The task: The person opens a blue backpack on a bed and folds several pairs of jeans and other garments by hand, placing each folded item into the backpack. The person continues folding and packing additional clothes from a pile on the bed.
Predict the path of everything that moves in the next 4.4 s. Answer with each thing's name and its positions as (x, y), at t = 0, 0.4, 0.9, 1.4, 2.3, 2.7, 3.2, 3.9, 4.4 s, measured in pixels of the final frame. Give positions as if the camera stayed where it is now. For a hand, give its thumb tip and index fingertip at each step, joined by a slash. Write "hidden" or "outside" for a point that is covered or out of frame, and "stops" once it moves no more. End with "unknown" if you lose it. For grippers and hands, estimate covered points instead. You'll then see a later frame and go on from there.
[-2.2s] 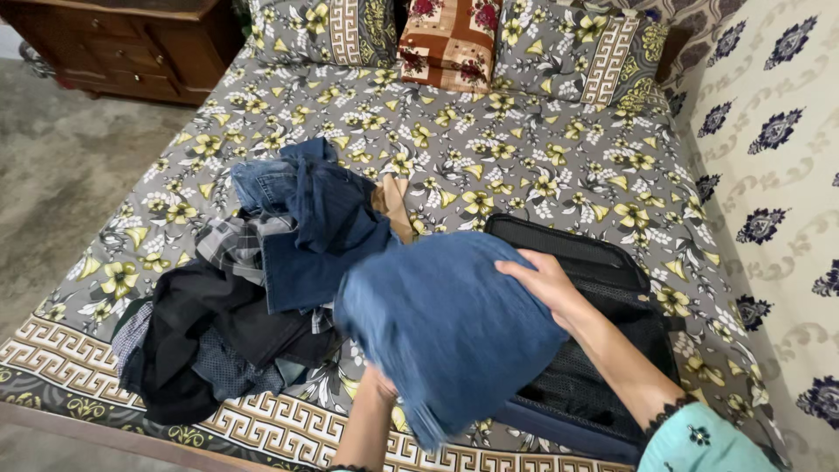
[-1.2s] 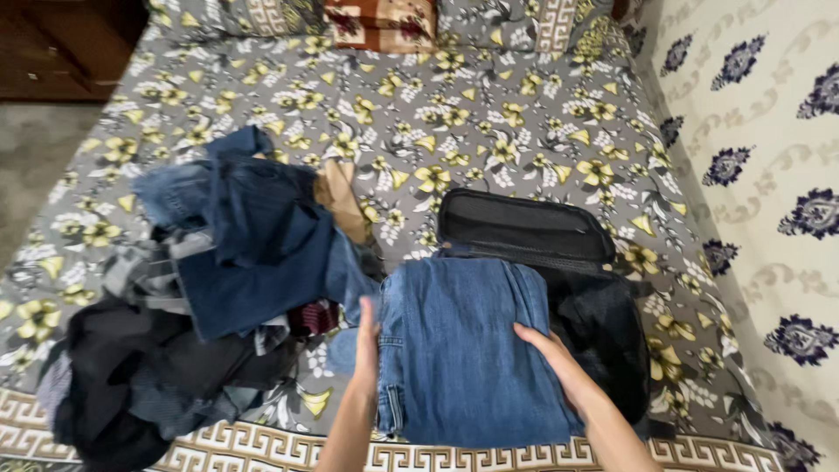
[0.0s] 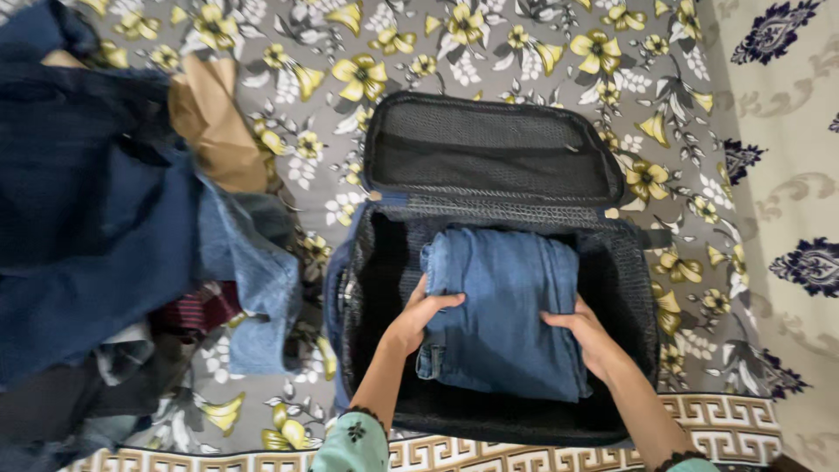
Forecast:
medium blue jeans: (503, 315) (539, 300) (540, 287) (536, 285) (540, 283) (540, 288) (553, 309) stops
left hand: (462, 299)/(446, 267) (509, 292)/(492, 267) (513, 280)/(464, 258) (494, 220)/(480, 228) (538, 297)/(524, 243) (536, 302)/(526, 243) (507, 354)/(509, 301) (447, 352)/(441, 326) (404, 367)/(407, 343)
right hand: (545, 317)/(546, 289) (578, 306)/(597, 273) (580, 288)/(612, 256) (572, 222)/(577, 220) (532, 271)/(552, 233) (534, 279)/(557, 236) (543, 315)/(564, 280) (496, 323)/(502, 294) (441, 345)/(445, 311)

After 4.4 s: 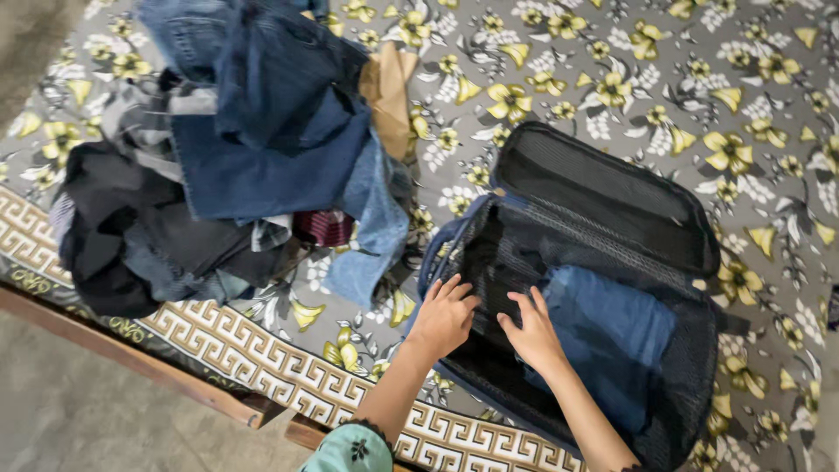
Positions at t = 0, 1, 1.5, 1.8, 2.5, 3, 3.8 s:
dark navy jeans: (278, 118) (278, 118) (279, 118) (292, 122) (279, 133) (299, 181) (232, 183)
left hand: (468, 316)/(477, 300) (267, 247)/(271, 225) (234, 177)/(229, 149) (243, 169)/(235, 148) (226, 163)/(241, 158) (267, 176)/(269, 170) (146, 175)/(172, 162)
right hand: (501, 316)/(513, 292) (337, 262)/(355, 242) (293, 236)/(312, 215) (276, 198)/(294, 177) (306, 153)/(313, 119) (286, 270)/(266, 257) (308, 231)/(335, 166)

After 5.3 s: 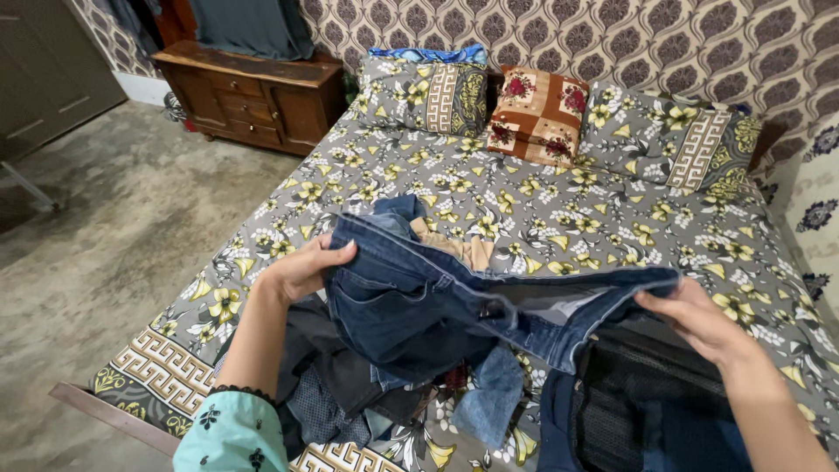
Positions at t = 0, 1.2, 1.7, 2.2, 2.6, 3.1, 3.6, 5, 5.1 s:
dark navy jeans: (452, 312) (450, 287) (457, 317) (436, 310) (441, 297) (438, 279) (472, 287) (469, 328) (470, 325)
left hand: (355, 246)/(370, 244) (518, 254)/(485, 224) (485, 284)/(476, 202) (449, 259)/(452, 218) (450, 233)/(456, 195) (421, 185)/(422, 140) (439, 165)/(432, 120) (395, 280)/(391, 265) (391, 261)/(379, 234)
right hand: (637, 296)/(629, 282) (516, 221)/(498, 226) (484, 262)/(490, 240) (480, 322)/(506, 298) (476, 330)/(511, 287) (503, 335)/(512, 324) (537, 320)/(537, 297) (535, 252)/(518, 264) (537, 256)/(524, 260)

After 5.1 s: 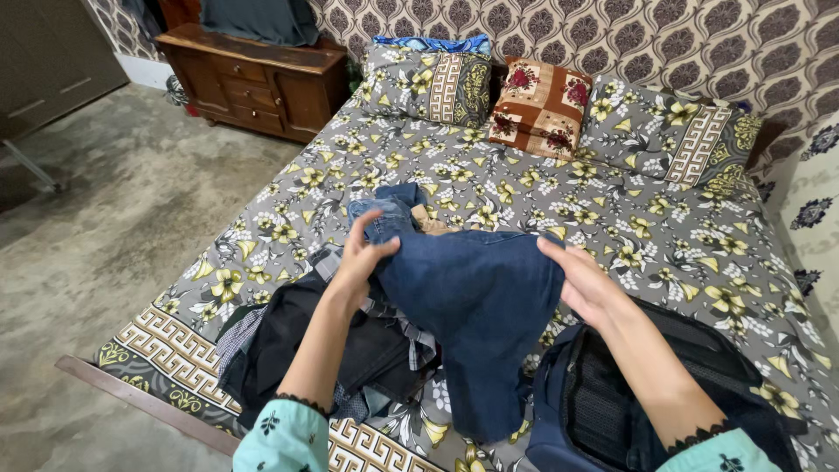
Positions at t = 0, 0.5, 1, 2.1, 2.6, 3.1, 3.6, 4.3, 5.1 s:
dark navy jeans: (475, 308) (480, 315) (492, 318) (530, 306) (463, 245) (443, 281) (459, 299) (459, 317) (499, 299)
left hand: (398, 243)/(386, 217) (425, 281)/(419, 248) (453, 279)/(446, 256) (470, 272)/(463, 264) (446, 314)/(452, 299) (432, 303)/(444, 290) (422, 308)/(438, 298) (439, 304)/(460, 299) (462, 274)/(445, 276)
right hand: (542, 242)/(529, 246) (535, 274)/(543, 243) (556, 284)/(576, 261) (551, 232)/(548, 246) (489, 189)/(485, 195) (475, 228)/(465, 236) (528, 282)/(533, 257) (507, 309)/(502, 277) (534, 288)/(525, 263)

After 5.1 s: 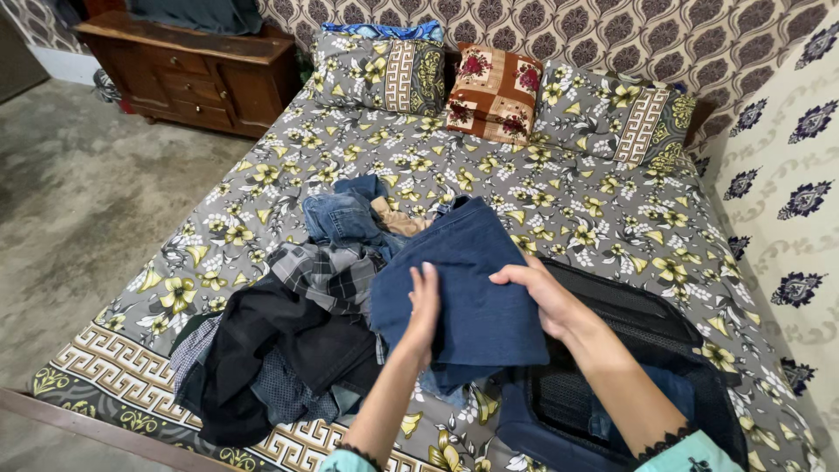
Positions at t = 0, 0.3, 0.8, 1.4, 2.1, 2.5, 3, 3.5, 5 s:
dark navy jeans: (465, 291) (488, 291) (496, 291) (468, 300) (457, 284) (486, 289) (540, 329) (643, 340) (656, 380)
left hand: (428, 268)/(411, 271) (388, 269)/(417, 283) (403, 301)/(437, 309) (396, 306)/(421, 303) (429, 308)/(445, 298) (361, 266)/(431, 287) (499, 319)/(475, 309) (606, 333)/(573, 324) (628, 371)/(596, 365)
right hand: (499, 279)/(489, 253) (543, 271)/(524, 269) (563, 264)/(548, 268) (515, 308)/(481, 293) (507, 286)/(496, 281) (543, 316)/(530, 308) (587, 330)/(600, 298) (681, 340)/(687, 313) (686, 388)/(699, 375)

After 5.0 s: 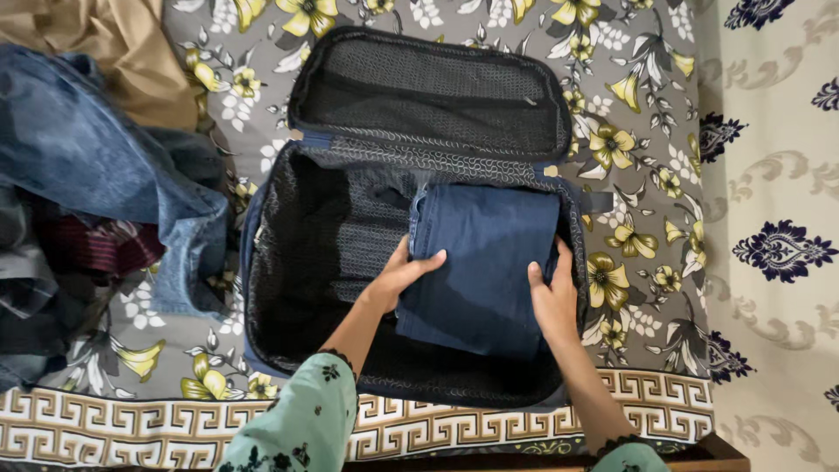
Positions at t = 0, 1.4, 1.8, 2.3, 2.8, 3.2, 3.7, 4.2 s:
dark navy jeans: (480, 269) (490, 262) (493, 256) (488, 256) (488, 256) (497, 271) stops
left hand: (445, 255)/(421, 234) (452, 281)/(410, 254) (473, 304)/(421, 241) (449, 304)/(481, 215) (450, 304)/(478, 218) (448, 306)/(461, 250) (387, 310)/(414, 269) (258, 287)/(239, 238)
right hand: (532, 264)/(559, 236) (527, 321)/(542, 316) (529, 302)/(545, 256) (525, 307)/(511, 216) (522, 307)/(509, 217) (515, 306)/(502, 247) (461, 320)/(463, 271) (311, 307)/(303, 255)

